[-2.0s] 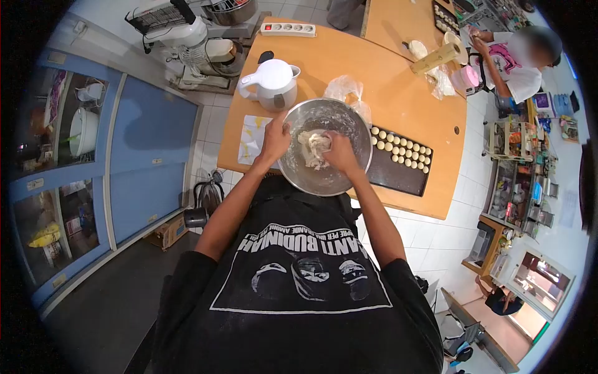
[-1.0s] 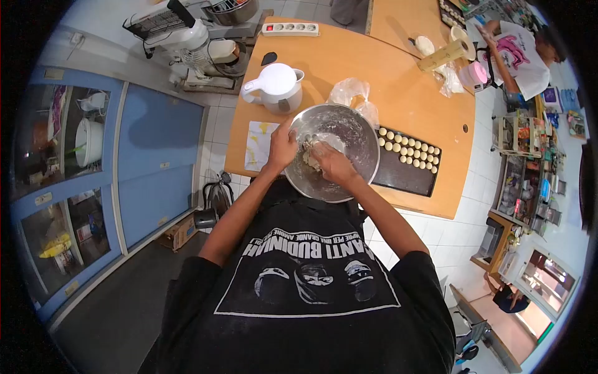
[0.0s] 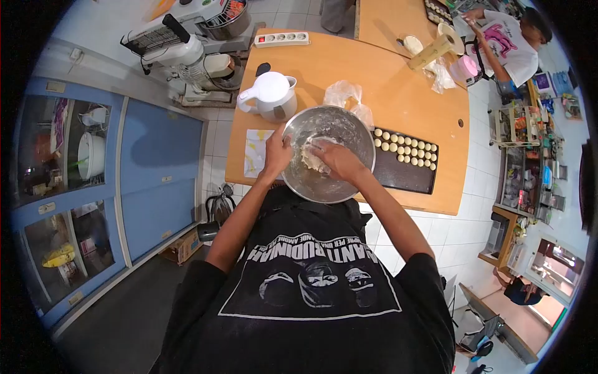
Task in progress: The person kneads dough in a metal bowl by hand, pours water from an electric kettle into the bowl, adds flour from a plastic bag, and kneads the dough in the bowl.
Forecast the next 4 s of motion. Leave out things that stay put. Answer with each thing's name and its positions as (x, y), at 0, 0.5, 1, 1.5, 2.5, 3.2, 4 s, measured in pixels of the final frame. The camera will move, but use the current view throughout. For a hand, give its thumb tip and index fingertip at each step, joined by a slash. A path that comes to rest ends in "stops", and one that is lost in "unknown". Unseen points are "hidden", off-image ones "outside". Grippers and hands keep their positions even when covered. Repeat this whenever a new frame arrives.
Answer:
lump of pale dough: (315, 156) (306, 154) (321, 148) (326, 151) (334, 156) (333, 158) (319, 158)
right hand: (329, 164)/(314, 147) (314, 163)/(301, 153) (323, 155)/(323, 139) (337, 162)/(326, 137) (346, 164)/(342, 141) (340, 162)/(338, 147) (325, 171)/(314, 153)

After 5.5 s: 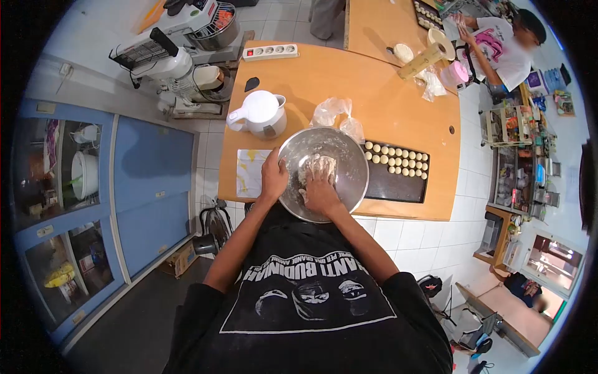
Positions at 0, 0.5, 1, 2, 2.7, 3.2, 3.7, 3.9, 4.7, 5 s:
lump of pale dough: (318, 172) (316, 173) (308, 166) (309, 168) (302, 173) (306, 179) (301, 182) (300, 177) (304, 176) (299, 171)
right hand: (303, 191)/(308, 170) (326, 181)/(317, 163) (316, 174)/(318, 155) (320, 180)/(319, 151) (303, 177)/(301, 162) (319, 183)/(316, 160) (305, 191)/(298, 174) (301, 184)/(295, 168) (308, 190)/(298, 177) (303, 179)/(300, 165)

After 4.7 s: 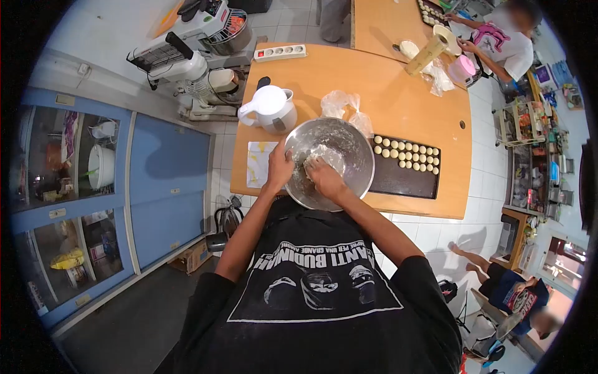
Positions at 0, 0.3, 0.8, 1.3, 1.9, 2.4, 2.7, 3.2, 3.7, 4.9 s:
lump of pale dough: (312, 166) (307, 162) (319, 164) (310, 167) (318, 163) (317, 164) (328, 174) (327, 174) (313, 169) (313, 163)
right hand: (316, 180)/(306, 167) (311, 170)/(308, 156) (333, 173)/(325, 150) (318, 172)/(309, 157) (327, 171)/(321, 152) (325, 165)/(321, 150) (351, 175)/(339, 156) (338, 178)/(334, 168) (326, 181)/(322, 164) (315, 171)/(308, 154)

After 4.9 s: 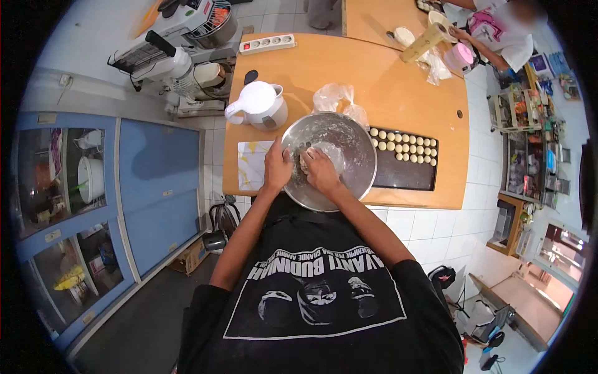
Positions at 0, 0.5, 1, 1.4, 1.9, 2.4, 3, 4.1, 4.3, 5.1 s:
lump of pale dough: (307, 163) (323, 164) (312, 168) (316, 169) (311, 164) (309, 168) (305, 163) (306, 167) (304, 165) (305, 171)
right hand: (310, 170)/(302, 153) (342, 169)/(333, 151) (318, 173)/(315, 152) (329, 177)/(325, 155) (306, 191)/(307, 172) (312, 174)/(312, 152) (300, 170)/(303, 146) (303, 171)/(310, 149) (303, 168)/(305, 143) (310, 179)/(302, 159)

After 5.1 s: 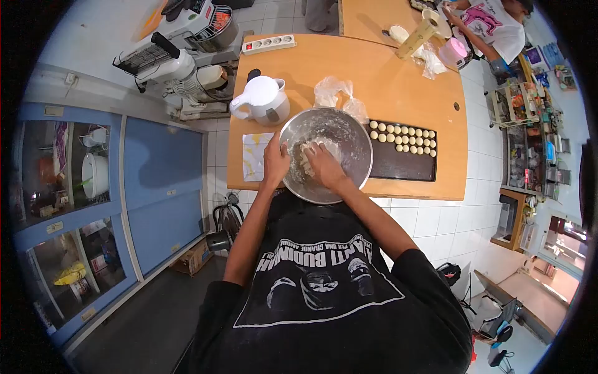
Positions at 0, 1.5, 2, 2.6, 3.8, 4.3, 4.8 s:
lump of pale dough: (308, 160) (308, 150) (302, 147) (305, 149) (311, 155) stops
white electric kettle: (263, 100) (263, 100) (264, 99) (232, 82) (250, 172) (253, 173) (255, 172)
left hand: (286, 145)/(284, 130) (234, 120)/(228, 114) (253, 88)/(251, 100) (219, 72)/(216, 87) (241, 164)/(224, 177) (248, 166)/(226, 175) (252, 165)/(231, 173)
right hand: (313, 167)/(305, 148) (314, 162)/(310, 148) (307, 147)/(308, 136) (312, 154)/(314, 142) (321, 160)/(319, 153) stops

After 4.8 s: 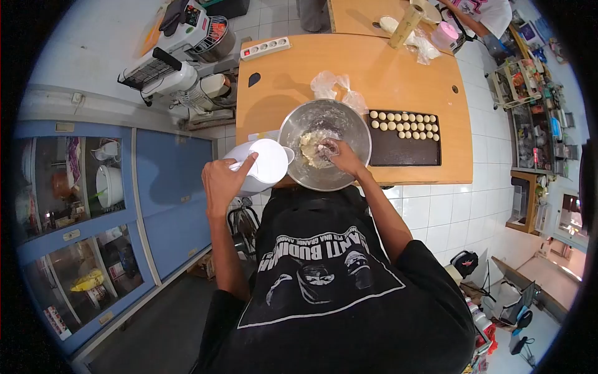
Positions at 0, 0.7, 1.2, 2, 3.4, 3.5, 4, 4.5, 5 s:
white electric kettle: (259, 164) (261, 160) (261, 161) (258, 160) (262, 96) stops
left hand: (255, 157)/(237, 167) (258, 155)/(241, 162) (262, 154)/(243, 161) (252, 153)/(237, 164) (241, 85)/(245, 100) (241, 86)/(245, 101) (239, 94)/(232, 94) (289, 125)/(288, 109) (291, 129)/(289, 117)
right hand: (322, 152)/(318, 145) (322, 156)/(317, 148) (322, 153)/(319, 147) (322, 149)/(318, 142) (309, 147)/(313, 136) (309, 146)/(313, 135) (310, 160)/(311, 134) (325, 168)/(319, 143) (315, 163)/(302, 149)

